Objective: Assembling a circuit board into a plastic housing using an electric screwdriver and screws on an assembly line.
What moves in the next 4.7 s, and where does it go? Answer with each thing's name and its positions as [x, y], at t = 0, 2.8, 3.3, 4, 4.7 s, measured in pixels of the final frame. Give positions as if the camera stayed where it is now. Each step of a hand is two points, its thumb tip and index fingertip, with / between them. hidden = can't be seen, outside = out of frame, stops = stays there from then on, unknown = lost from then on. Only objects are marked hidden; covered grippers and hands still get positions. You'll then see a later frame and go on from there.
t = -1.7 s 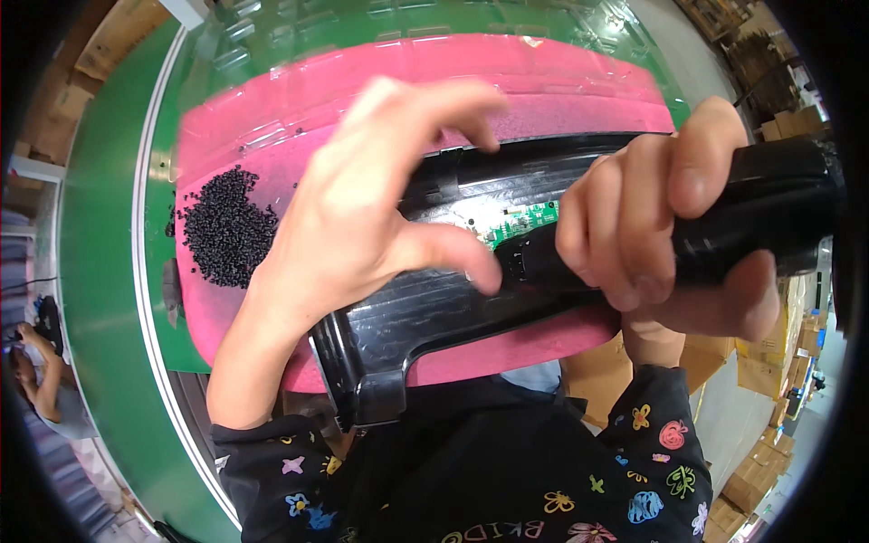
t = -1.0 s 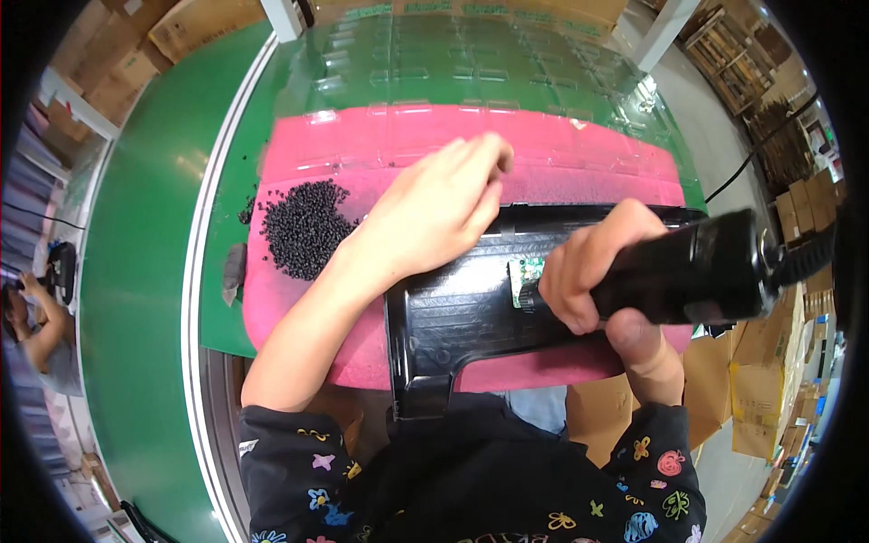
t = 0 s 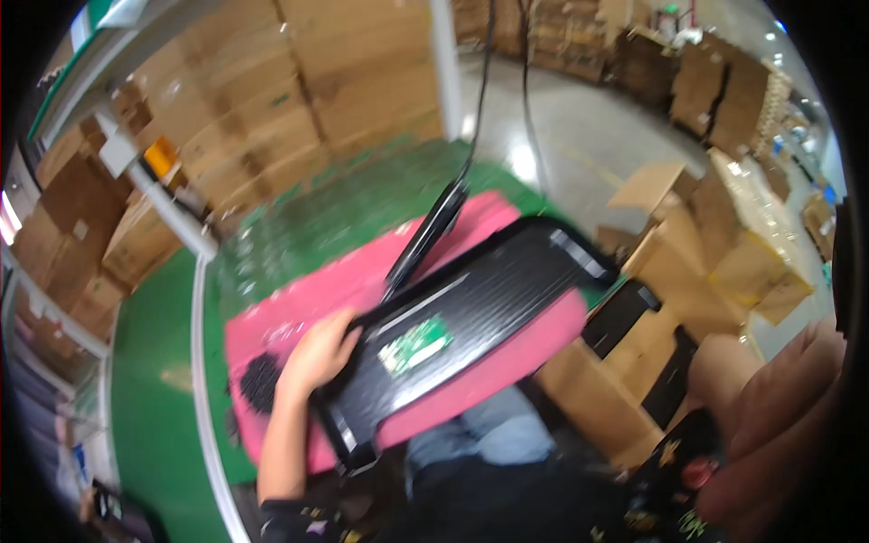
black plastic housing: [455, 326] hidden hidden hidden [169, 469]
black plastic housing: [618, 318] [587, 329] [586, 330] [618, 282] [460, 359]
green circuit board: [414, 346] hidden hidden hidden [195, 479]
right hand: [757, 358]/[760, 376] [570, 377]/[582, 371] [566, 363]/[580, 365] [601, 354]/[608, 317] [422, 241]/[413, 232]

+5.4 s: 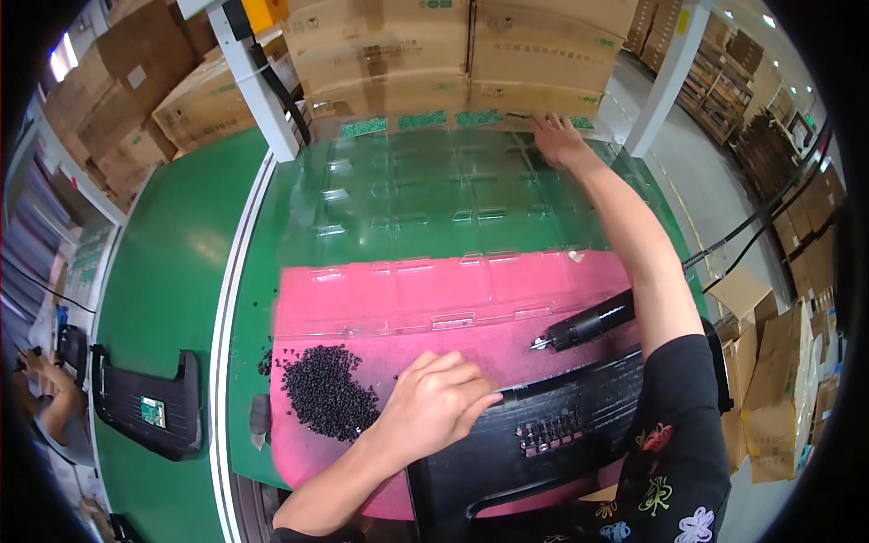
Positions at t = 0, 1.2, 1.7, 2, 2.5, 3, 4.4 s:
black electric screwdriver: [597, 320] [597, 320] [597, 320] [597, 320] [597, 320] [591, 279] [652, 412]
green circuit board: [523, 118] [564, 395] [544, 423] [543, 420] [546, 430] stops
left hand: [495, 400]/[482, 396] [524, 425]/[545, 373] [503, 457]/[512, 410] [500, 455]/[509, 408] [487, 420]/[481, 393] [387, 359]/[371, 352] [516, 408]/[514, 397]
right hand: [553, 149]/[537, 120] [599, 411]/[607, 358] [584, 427]/[581, 391] [581, 425]/[577, 388] [656, 390]/[671, 318] [611, 253]/[643, 209] [743, 367]/[722, 331]

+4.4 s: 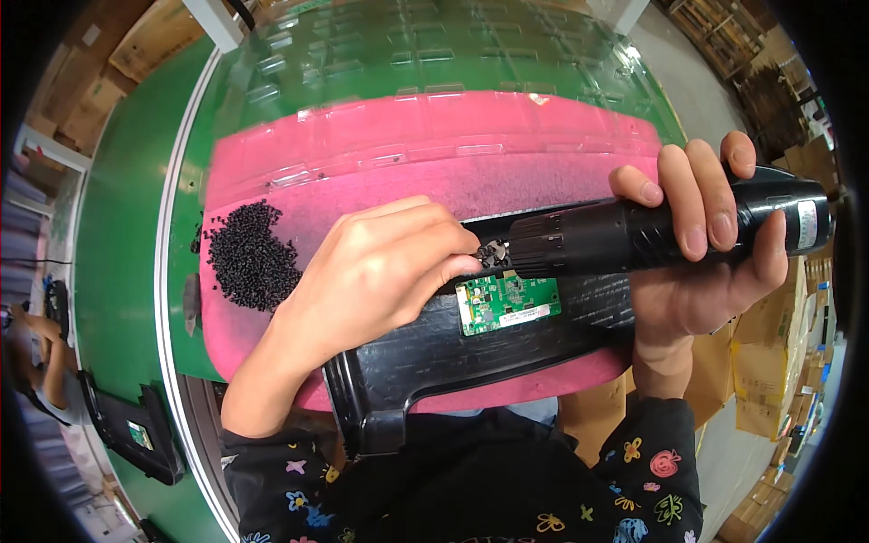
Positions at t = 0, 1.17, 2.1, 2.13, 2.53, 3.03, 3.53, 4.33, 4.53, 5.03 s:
black electric screwdriver: [659, 231] [695, 216] [675, 234] [675, 238] [649, 294] [636, 290] [607, 282] [575, 253] [599, 281] [624, 306]
small bunch of black screws: [486, 254] hidden hidden hidden [493, 288] [480, 291] hidden hidden hidden hidden
left hand: [463, 267]/[457, 249] [473, 273]/[469, 259] [463, 302]/[465, 294] [467, 295]/[468, 287] [481, 297]/[482, 284] [471, 296]/[469, 282] [453, 227]/[423, 234] [448, 277]/[448, 263] [455, 292]/[452, 275] [477, 297]/[466, 280]
right hand: [784, 219]/[745, 160] [785, 214]/[682, 159] [724, 272]/[646, 198] [728, 276]/[652, 198] [784, 362]/[763, 282] [771, 351]/[734, 267] [725, 331]/[641, 241] [590, 324]/[521, 224] [728, 327]/[618, 229] [760, 383]/[685, 273]

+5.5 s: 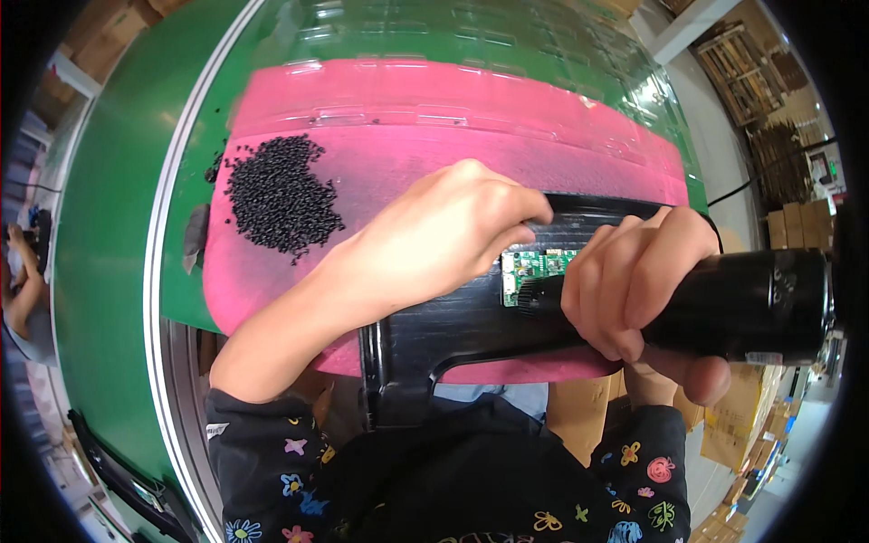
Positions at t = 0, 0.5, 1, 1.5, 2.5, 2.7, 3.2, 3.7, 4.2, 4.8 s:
black electric screwdriver: [686, 301] [678, 295] [701, 282] [727, 255] [688, 159] stops
black plastic housing: [523, 305] [523, 305] [523, 305] [523, 305] [546, 262] [554, 238] [544, 165] hidden [21, 200] [77, 250]
black plastic housing: hidden hidden hidden hidden [644, 410] [644, 410] [644, 410] [644, 410] [618, 394] [625, 392]
green circuit board: [540, 271] [540, 271] [540, 271] [540, 271] [546, 256] [507, 232] [460, 167] hidden hidden hidden
left hand: [527, 230]/[532, 212] [515, 251]/[500, 232] [537, 285]/[535, 255] [493, 161]/[467, 101] [507, 179]/[500, 163] [473, 167]/[462, 147] [425, 116]/[407, 109] unknown
right hand: [715, 418]/[653, 307] [714, 396]/[658, 285] [793, 352]/[779, 278] [767, 306]/[722, 236] [718, 200]/[709, 191] [640, 333]/[643, 323] [522, 409]/[525, 403] [549, 397]/[557, 390] [571, 389]/[576, 396] [586, 388]/[584, 396]

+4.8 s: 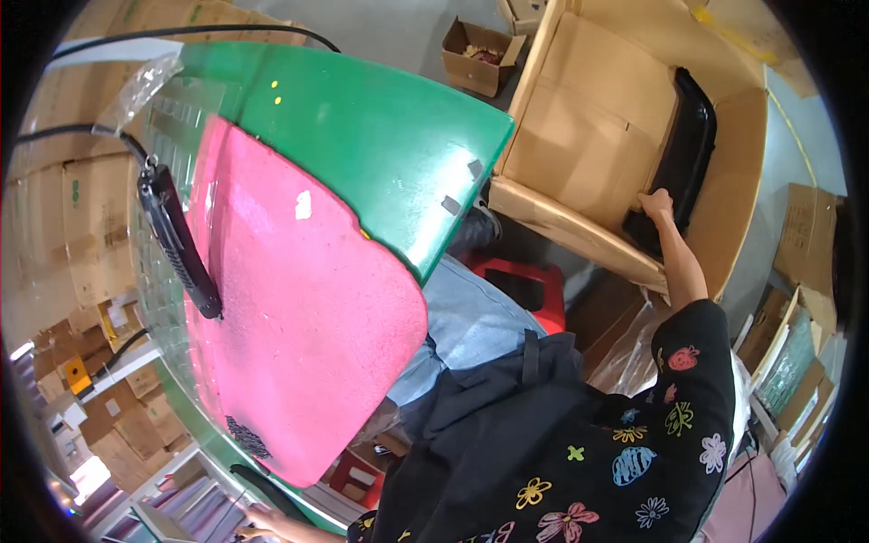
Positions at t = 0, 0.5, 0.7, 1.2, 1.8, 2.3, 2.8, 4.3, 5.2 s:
black electric screwdriver: [178, 242] [178, 242] [178, 242] [178, 242] [178, 242] [178, 242] [178, 242] [178, 242] [197, 247]
black plastic housing: [272, 494] [284, 511] stops
black plastic housing: [683, 156] [694, 64] outside [270, 410] [287, 411] [310, 417] [314, 408] stops
green circuit board: hidden hidden hidden [129, 166] [129, 166] [99, 208] [215, 409] [307, 402] [299, 414]
left hand: [227, 506]/[227, 499] [244, 439]/[201, 434] [241, 390]/[215, 398] [262, 375]/[253, 368] [279, 391]/[270, 385] [286, 392]/[279, 384] [239, 427]/[215, 396] [322, 424]/[290, 401] [249, 407]/[237, 397]
right hand: [643, 195]/[652, 198] [659, 193]/[669, 202] [691, 222]/[700, 223] [233, 296]/[199, 302] [212, 55]/[194, 61] [137, 156]/[107, 184] [252, 413]/[184, 403] [353, 378]/[296, 363] [154, 231]/[108, 160]

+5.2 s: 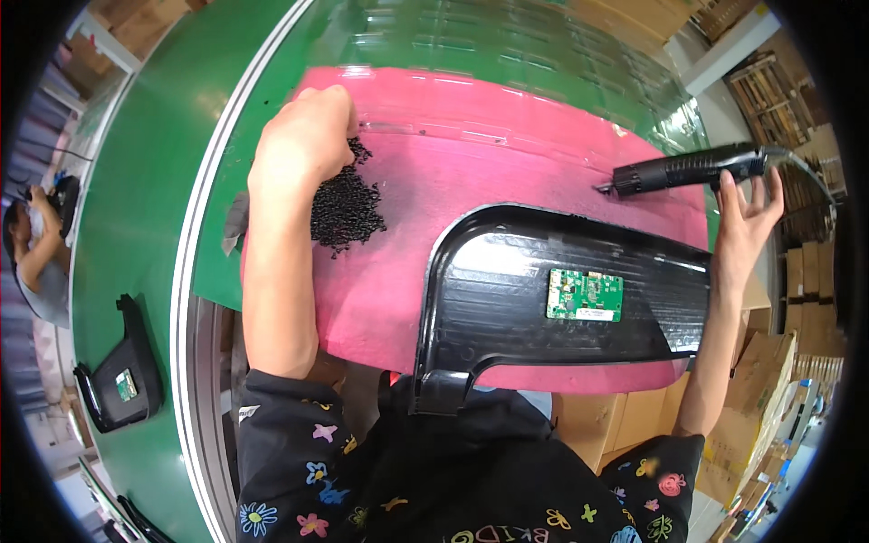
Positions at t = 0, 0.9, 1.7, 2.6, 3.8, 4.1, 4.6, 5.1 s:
black electric screwdriver: [686, 170] [720, 251] [722, 268] [735, 241] [704, 268] [701, 266] [692, 265] [686, 258]
small bunch of black screws: hidden [570, 237] [574, 258] hidden hidden hidden [553, 262] hidden
left hand: [335, 149]/[340, 124] [560, 247]/[574, 234] [552, 262]/[560, 252] [513, 267]/[551, 263] [560, 284]/[581, 252] [560, 275]/[576, 254] [545, 270]/[552, 249] [534, 257]/[536, 242]
right hand: [729, 173]/[760, 162] [789, 274]/[774, 228] [775, 349]/[779, 287] [749, 246]/[728, 211] [767, 310]/[768, 263] [763, 321]/[767, 271] [751, 310]/[758, 264] [730, 291]/[739, 251]

